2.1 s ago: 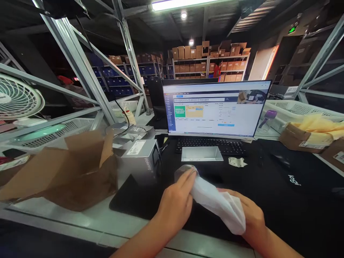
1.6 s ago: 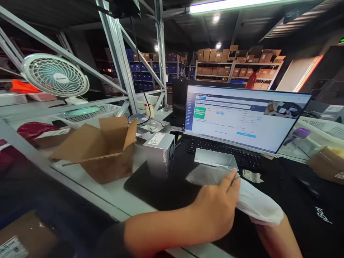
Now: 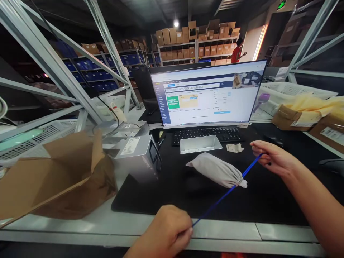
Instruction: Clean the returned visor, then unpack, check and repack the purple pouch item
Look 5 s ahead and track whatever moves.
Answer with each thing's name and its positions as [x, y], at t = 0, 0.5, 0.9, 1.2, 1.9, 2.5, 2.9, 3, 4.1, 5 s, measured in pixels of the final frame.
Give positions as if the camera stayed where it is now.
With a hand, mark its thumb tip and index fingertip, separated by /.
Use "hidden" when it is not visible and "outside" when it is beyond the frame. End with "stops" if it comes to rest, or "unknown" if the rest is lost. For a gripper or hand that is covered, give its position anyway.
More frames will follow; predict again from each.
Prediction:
light grey drawstring pouch: [216, 171] [216, 163] [215, 158] [237, 144] [196, 190] [207, 192] [209, 197] [216, 193] hidden hidden
black zippered glasses case: [203, 191] [203, 191] [203, 191] [203, 191] [209, 208] [208, 201] [216, 203] [220, 201] [213, 189] [201, 201]
left hand: [188, 228]/[180, 239] [194, 165]/[195, 172] [198, 167]/[201, 167] [193, 202]/[201, 193] [200, 210]/[198, 205] [204, 216]/[195, 197] [208, 208]/[216, 191] [210, 208]/[212, 174] [200, 200]/[204, 170] [204, 215]/[203, 183]
right hand: [252, 145]/[252, 147] [226, 146]/[221, 140] [211, 160]/[204, 149] [237, 138]/[236, 134] [204, 196]/[192, 186] [235, 214]/[221, 186] [230, 213]/[215, 199] [234, 214]/[226, 201] [236, 188]/[228, 186] [199, 197]/[202, 203]

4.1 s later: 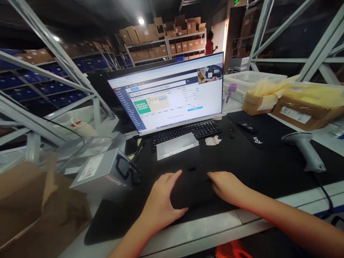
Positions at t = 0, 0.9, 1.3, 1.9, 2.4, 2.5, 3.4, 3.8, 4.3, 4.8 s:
black zippered glasses case: [193, 190] [162, 227] [150, 199] [165, 190] [171, 202] [168, 206] [192, 135] [186, 147] [180, 150] [193, 146]
open inner box tray: [177, 148] [177, 148] [177, 148] [177, 148] [177, 148] [177, 148] [177, 148] [181, 163] [184, 164] [184, 166]
left hand: [182, 205]/[181, 173] [185, 220]/[181, 187] [149, 213]/[160, 180] [174, 201]/[155, 172] [164, 216]/[174, 175] [167, 218]/[175, 176] [175, 174]/[161, 152] [172, 172]/[174, 174] [171, 173]/[174, 173] [176, 176]/[178, 177]
right hand: [216, 182]/[209, 181] [171, 207]/[175, 213] [173, 215]/[181, 219] [188, 169]/[189, 172] [194, 156]/[194, 158] [194, 161]/[195, 162] [209, 121]/[207, 122] [199, 132]/[206, 129] [198, 135]/[203, 127] [204, 129]/[213, 122]

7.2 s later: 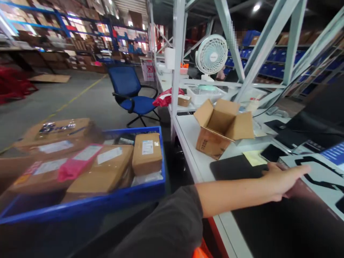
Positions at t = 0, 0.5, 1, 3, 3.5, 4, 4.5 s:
silver box sleeve with glasses picture: hidden [327, 231] [320, 224] outside outside outside outside

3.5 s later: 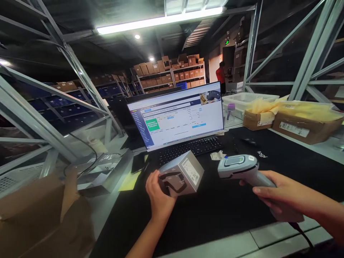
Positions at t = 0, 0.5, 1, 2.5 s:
silver box sleeve with glasses picture: [182, 176] [185, 178] [179, 173] [166, 166]
grey barcode scanner: [253, 178] [274, 162] [287, 152] [287, 152]
left hand: [174, 184]/[157, 171] [173, 184]/[160, 171] [173, 183]/[154, 171] [169, 179]/[148, 170]

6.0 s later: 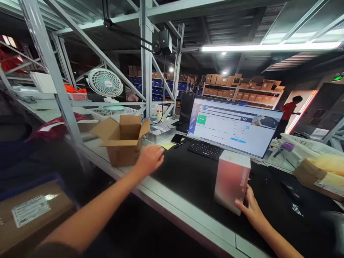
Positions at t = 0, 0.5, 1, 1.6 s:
silver box sleeve with glasses picture: [232, 181] [246, 191] stops
left hand: [162, 154]/[162, 149] [167, 142]/[164, 141] [167, 141]/[166, 141] [167, 144]/[166, 139]

